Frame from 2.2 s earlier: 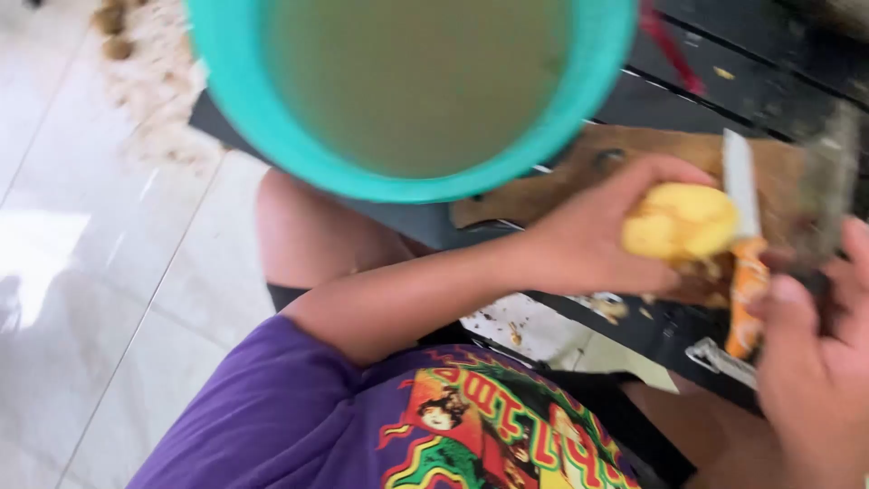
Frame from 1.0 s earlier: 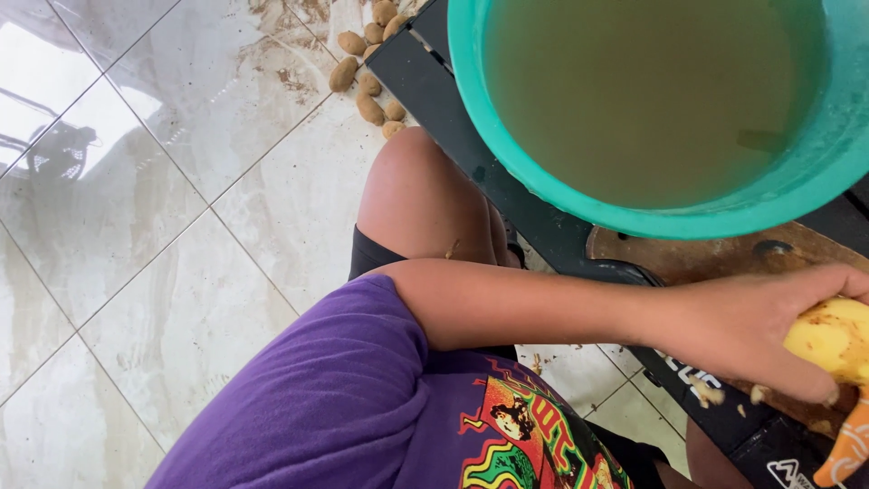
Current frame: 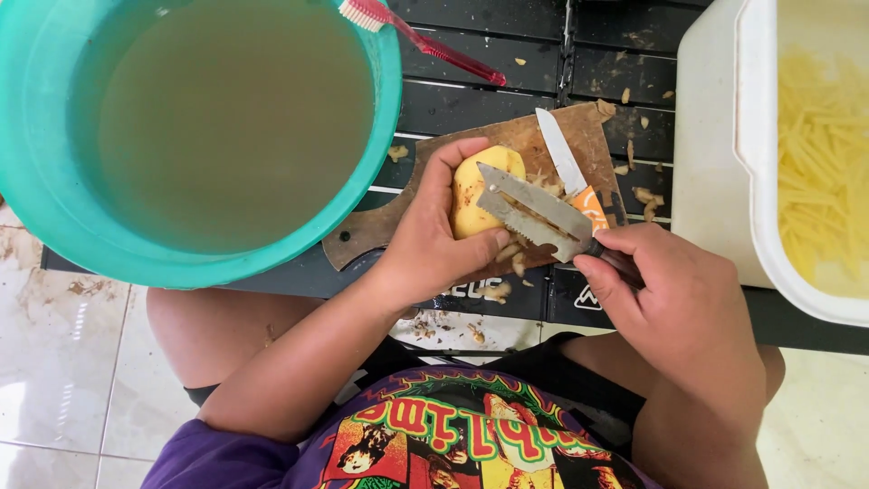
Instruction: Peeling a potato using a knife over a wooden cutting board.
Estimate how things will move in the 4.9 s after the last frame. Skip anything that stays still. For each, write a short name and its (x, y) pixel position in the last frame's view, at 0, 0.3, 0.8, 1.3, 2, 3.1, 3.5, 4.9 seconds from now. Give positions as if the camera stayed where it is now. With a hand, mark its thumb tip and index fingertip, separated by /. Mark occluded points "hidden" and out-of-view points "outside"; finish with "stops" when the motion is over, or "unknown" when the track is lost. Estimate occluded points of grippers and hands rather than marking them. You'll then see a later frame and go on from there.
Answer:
partly peeled yellow potato: (482, 194) (483, 201) (491, 222) (483, 215) (500, 218) (487, 229) (503, 236) (521, 274)
slotted metal peeling knife with dark handle: (554, 227) (549, 220) (539, 205) (541, 207) (592, 148) (542, 212) (584, 152) (682, 172)
left hand: (501, 236)/(486, 149) (507, 243)/(486, 161) (505, 258)/(496, 174) (499, 249)/(481, 167) (495, 259)/(493, 177) (504, 266)/(491, 180) (504, 283)/(509, 197) (504, 300)/(568, 227)
right hand: (587, 265)/(605, 238) (573, 255)/(593, 231) (562, 249)/(584, 224) (567, 252)/(590, 226) (605, 211)/(592, 157) (571, 251)/(589, 229) (591, 221)/(567, 182) (575, 231)/(648, 161)

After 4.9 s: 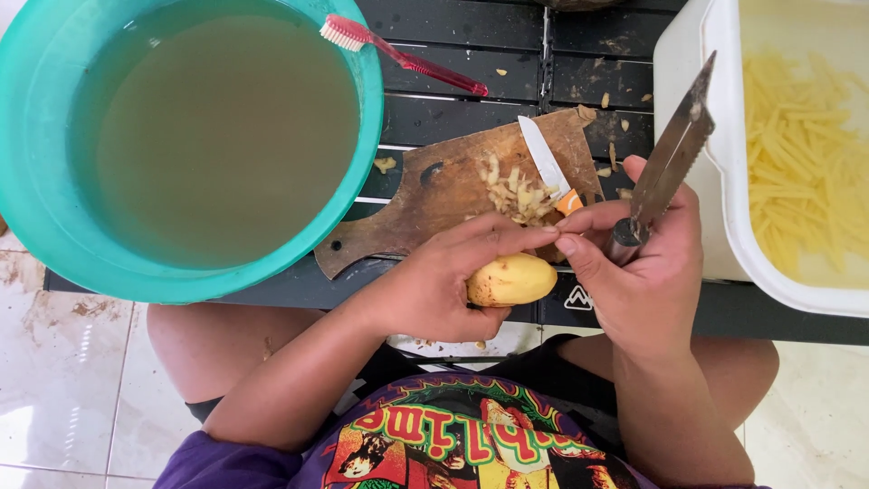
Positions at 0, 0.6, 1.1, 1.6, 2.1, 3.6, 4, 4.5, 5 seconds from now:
partly peeled yellow potato: (511, 280) (476, 198) (484, 210) (434, 182) (440, 181) (479, 241) (477, 227) (471, 222) (470, 221)
slotted metal peeling knife with dark handle: (660, 181) (579, 159) (590, 160) (509, 222) (505, 227) (519, 210) (564, 171) (581, 151) (577, 163)
left hand: (496, 306)/(553, 233) (486, 241)/(470, 161) (472, 244)/(468, 176) (410, 161)/(437, 147) (402, 159)/(445, 154) (457, 214)/(485, 172) (454, 208)/(485, 169) (447, 200)/(478, 160) (445, 200)/(477, 160)
right hand: (562, 238)/(628, 171) (576, 228)/(606, 186) (581, 235)/(610, 189) (538, 260)/(551, 232) (530, 263)/(548, 235) (543, 246)/(558, 228) (575, 213)/(605, 195) (591, 220)/(573, 163) (586, 226)/(552, 184)

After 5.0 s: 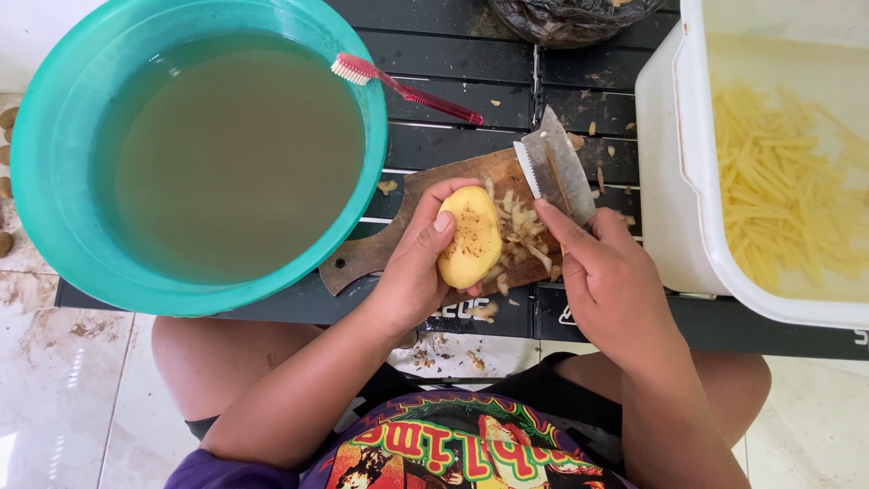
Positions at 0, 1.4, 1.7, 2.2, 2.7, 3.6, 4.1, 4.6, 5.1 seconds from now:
partly peeled yellow potato: (468, 238) (472, 232) (471, 231) (465, 226) (469, 247) (485, 250) (470, 238) (454, 234) (494, 268)
slotted metal peeling knife with dark handle: (566, 185) (568, 188) (573, 186) (537, 245) (535, 247) (571, 188) (559, 213) (532, 250) (534, 226)
left hand: (446, 218)/(475, 182) (468, 234)/(477, 176) (494, 262)/(479, 191) (472, 246)/(476, 186) (471, 259)/(479, 209) (491, 286)/(492, 210) (503, 271)/(474, 193) (483, 263)/(478, 196) (507, 305)/(505, 256)
right hand: (577, 243)/(544, 204) (584, 238)/(615, 222) (579, 243)/(610, 220) (574, 279)/(581, 254) (568, 283)/(581, 258) (586, 240)/(592, 184) (587, 257)/(600, 232) (562, 283)/(573, 257) (566, 266)/(574, 242)

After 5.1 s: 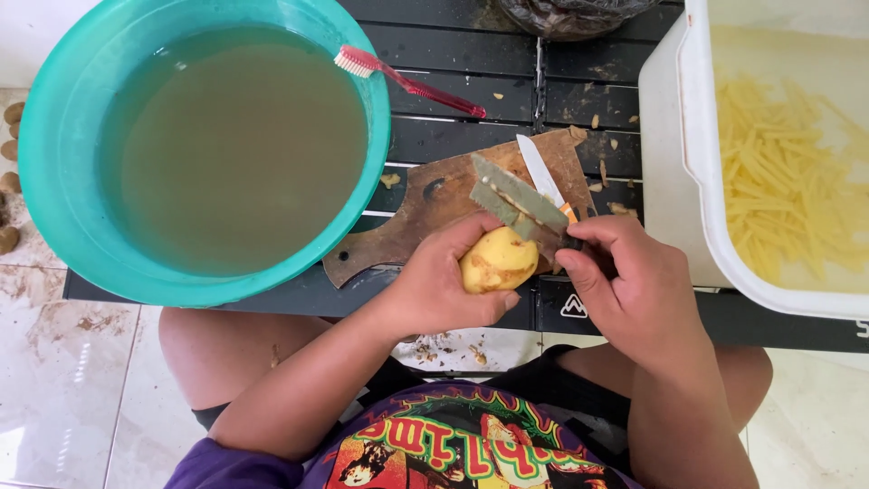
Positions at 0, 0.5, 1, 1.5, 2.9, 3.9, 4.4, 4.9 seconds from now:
partly peeled yellow potato: (498, 259) (490, 243) (489, 237) (484, 219) (469, 204) (466, 212) (469, 213) (475, 194)
slotted metal peeling knife with dark handle: (538, 217) (566, 186) (573, 175) (568, 192) (508, 217) (581, 154) (578, 159) (560, 162)
left hand: (511, 295)/(509, 247) (508, 276)/(514, 205) (511, 272)/(512, 200) (497, 248)/(491, 172) (503, 239)/(473, 160) (458, 225)/(468, 169) (457, 224)/(471, 169) (477, 212)/(467, 147)
right hand: (569, 257)/(578, 233) (582, 244)/(549, 203) (588, 235)/(562, 188) (579, 240)/(602, 226) (535, 249)/(548, 226) (575, 233)/(577, 165) (582, 244)/(564, 175) (569, 241)/(539, 189)

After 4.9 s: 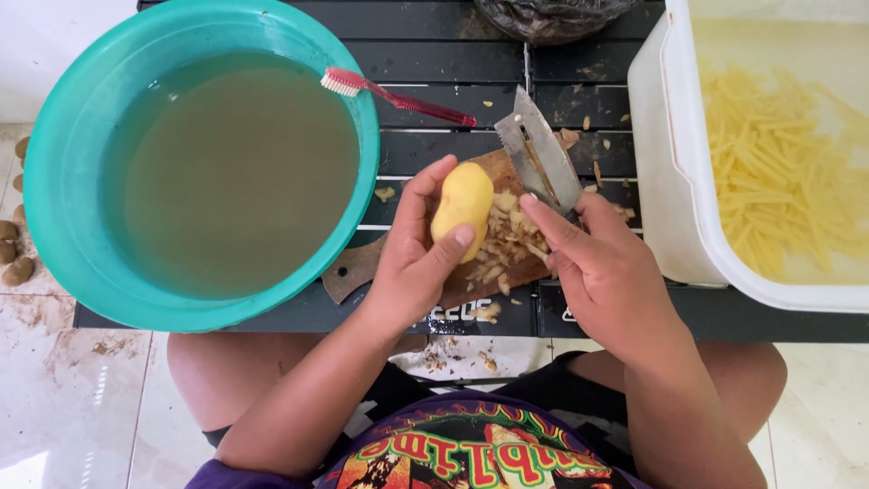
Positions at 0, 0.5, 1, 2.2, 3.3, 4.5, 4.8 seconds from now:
partly peeled yellow potato: (463, 211) (464, 216) (470, 214) (457, 222) (451, 217) (452, 242) (465, 244)
slotted metal peeling knife with dark handle: (547, 173) (540, 198) (514, 234) (507, 233) (551, 197) (501, 232) (550, 185)
left hand: (466, 228)/(453, 164) (480, 252)/(455, 169) (495, 261)/(463, 172) (491, 250)/(456, 187) (489, 248)/(445, 183) (433, 224)/(457, 193) (439, 248)/(466, 200)
right hand: (562, 250)/(528, 201) (559, 249)/(586, 225) (549, 270)/(563, 243) (535, 268)/(555, 246) (567, 244)/(595, 220) (524, 272)/(546, 243) (574, 233)/(588, 198)

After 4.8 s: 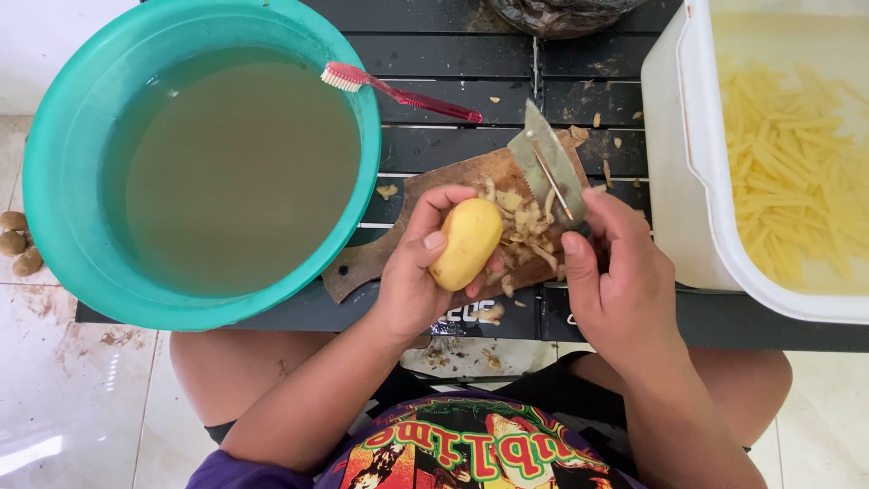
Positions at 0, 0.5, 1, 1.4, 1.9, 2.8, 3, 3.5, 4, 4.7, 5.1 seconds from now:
partly peeled yellow potato: (466, 243) (454, 227) (451, 222) (449, 221) (462, 236) (463, 231) (458, 232) (469, 249) (476, 248) (472, 232) (460, 223)
slotted metal peeling knife with dark handle: (555, 183) (532, 198) (505, 239) (504, 250) (497, 233) (535, 186) (521, 234) (512, 226) (569, 166) (567, 164) (551, 183)
left hand: (439, 247)/(468, 198) (437, 223)/(454, 180) (425, 206)/(447, 178) (422, 208)/(443, 177) (444, 228)/(458, 189) (479, 261)/(462, 187) (484, 265)/(456, 191) (501, 278)/(469, 205) (504, 283)/(473, 210) (483, 270)/(456, 183) (485, 253)/(459, 184)
right hand: (581, 233)/(596, 197) (559, 252)/(573, 192) (525, 280)/(539, 253) (526, 291)/(543, 261) (518, 278)/(537, 250) (567, 238)/(578, 193) (550, 266)/(556, 244) (532, 264)/(547, 243) (572, 236)/(557, 195) (581, 237)/(559, 196) (570, 245)/(590, 173)

